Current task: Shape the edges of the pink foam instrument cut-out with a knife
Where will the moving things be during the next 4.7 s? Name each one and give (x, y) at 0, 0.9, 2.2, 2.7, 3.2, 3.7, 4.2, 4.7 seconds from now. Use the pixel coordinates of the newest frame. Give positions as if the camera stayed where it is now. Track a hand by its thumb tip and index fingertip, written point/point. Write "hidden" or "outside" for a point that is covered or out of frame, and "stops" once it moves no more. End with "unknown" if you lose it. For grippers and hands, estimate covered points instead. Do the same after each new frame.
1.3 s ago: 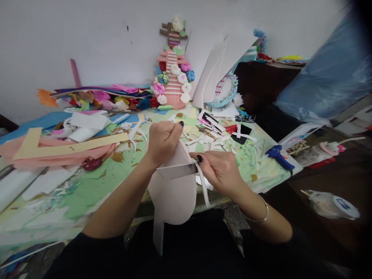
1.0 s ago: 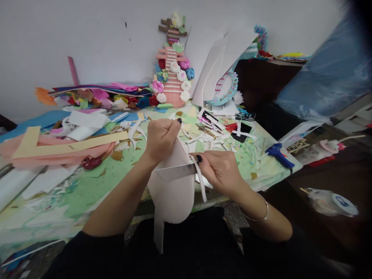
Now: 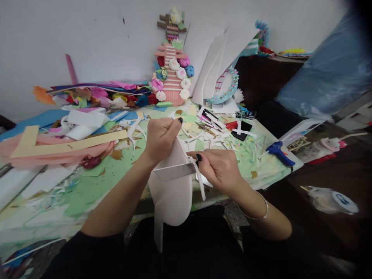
utility knife with green handle: (191, 168) (191, 165) (194, 161) (197, 158) (196, 158) (192, 165) (194, 163) (194, 168)
left hand: (179, 121)/(169, 139) (177, 121)/(168, 140) (181, 123)/(171, 143) (166, 114)/(177, 127) (160, 117)/(160, 134) (163, 124)/(158, 139) (164, 127)/(156, 142) (168, 128)/(161, 141)
right hand: (197, 156)/(189, 161) (197, 153)/(195, 167) (200, 151)/(195, 164) (203, 150)/(202, 165) (200, 151)/(198, 165) (198, 154)/(196, 169) (199, 153)/(197, 169) (200, 157)/(197, 172)

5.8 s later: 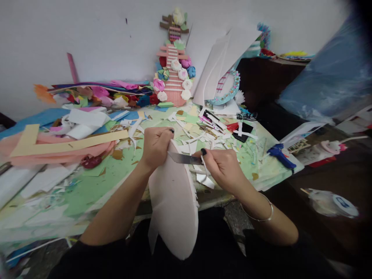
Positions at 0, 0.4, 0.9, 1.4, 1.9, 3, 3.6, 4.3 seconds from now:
pale pink foam instrument cut-out: (174, 198) (174, 187) (172, 179) (173, 181) (179, 195) (178, 199) (177, 198) (181, 200)
utility knife with green handle: (199, 161) (213, 136) (201, 177) (205, 175) (201, 172) (199, 173) (206, 167) (201, 174)
left hand: (171, 132)/(164, 145) (165, 128)/(157, 140) (161, 126)/(153, 136) (162, 127)/(156, 137) (171, 131)/(163, 144) (171, 133)/(165, 146) (170, 132)/(162, 145) (175, 134)/(168, 148)
right hand: (202, 152)/(203, 169) (219, 132)/(219, 146) (201, 169)/(198, 177) (207, 160)/(204, 178) (205, 156)/(201, 174) (204, 157)/(203, 176) (209, 154)/(210, 175) (207, 159)/(217, 181)

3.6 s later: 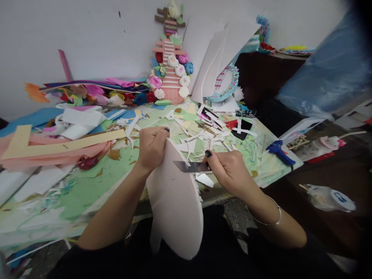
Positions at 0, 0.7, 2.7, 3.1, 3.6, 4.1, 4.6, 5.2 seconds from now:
pale pink foam instrument cut-out: (175, 198) (179, 200) (181, 214) (185, 223) stops
utility knife with green handle: (205, 167) (199, 174) (207, 180) (200, 185) (206, 183) (203, 183) (209, 184) (200, 186)
left hand: (167, 131)/(159, 145) (172, 133)/(165, 147) (171, 137)/(165, 155) (172, 143)/(162, 160) (171, 143)/(160, 162) (172, 144)/(162, 162) (170, 144)/(162, 163) (173, 145)/(163, 162)
right hand: (207, 153)/(209, 174) (204, 159)/(216, 180) (209, 164)/(211, 184) (205, 168)/(223, 192) (208, 165)/(217, 190) (208, 166)/(216, 190) (211, 166)/(217, 191) (204, 169)/(215, 193)

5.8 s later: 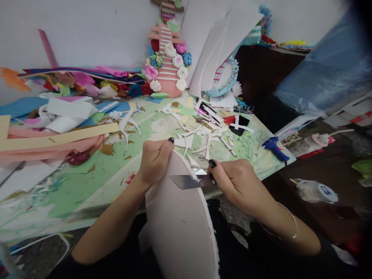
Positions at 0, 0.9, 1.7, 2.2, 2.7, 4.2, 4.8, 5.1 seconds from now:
pale pink foam instrument cut-out: (181, 221) (183, 221) (183, 222) (182, 224) (186, 224) (188, 217) (192, 218) (193, 220)
utility knife with green handle: (206, 180) (202, 176) (200, 173) (205, 175) (203, 172) (205, 170) (207, 172) (208, 175)
right hand: (210, 164)/(216, 188) (206, 159)/(212, 184) (202, 157)/(213, 182) (206, 159)/(212, 185) (203, 155)/(216, 181) (206, 154)/(222, 178) (209, 155)/(230, 180) (211, 157)/(233, 182)

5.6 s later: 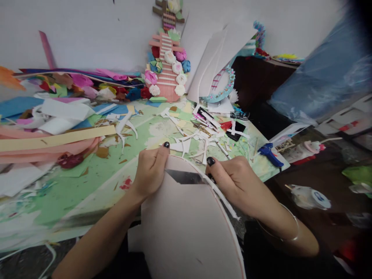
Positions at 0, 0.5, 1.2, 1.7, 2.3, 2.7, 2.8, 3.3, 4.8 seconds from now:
pale pink foam instrument cut-out: (189, 229) (185, 228) (187, 227) (189, 229) (185, 225) (177, 211) (178, 207) (182, 210) (158, 216)
utility knife with green handle: (205, 178) (206, 177) (208, 177) (206, 177) (216, 166) (210, 153) (207, 153) (227, 155) (207, 213)
left hand: (171, 144)/(159, 166) (166, 145)/(156, 167) (167, 144)/(158, 164) (170, 146)/(159, 166) (164, 141)/(156, 162) (167, 132)/(157, 151) (162, 131)/(160, 149) unknown
right hand: (206, 162)/(227, 187) (208, 162)/(219, 189) (210, 160)/(226, 187) (208, 161)/(224, 186) (219, 151)/(219, 176) (203, 148)/(203, 167) (192, 160)/(199, 169) (207, 161)/(210, 169) (210, 195)/(210, 212)

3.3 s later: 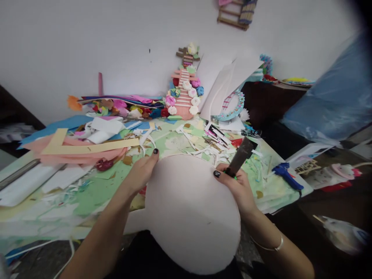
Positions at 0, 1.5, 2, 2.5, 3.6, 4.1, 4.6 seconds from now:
pale pink foam instrument cut-out: (192, 213) (170, 220) (168, 219) (167, 219) (172, 227) stops
utility knife with green handle: (232, 168) (214, 218) (213, 203) (213, 224) stops
right hand: (214, 172)/(218, 180) (216, 201)/(217, 219) (217, 192)/(217, 209) (218, 206)/(223, 227) (218, 205)/(229, 230) (217, 203)/(224, 229) (216, 204)/(225, 228)

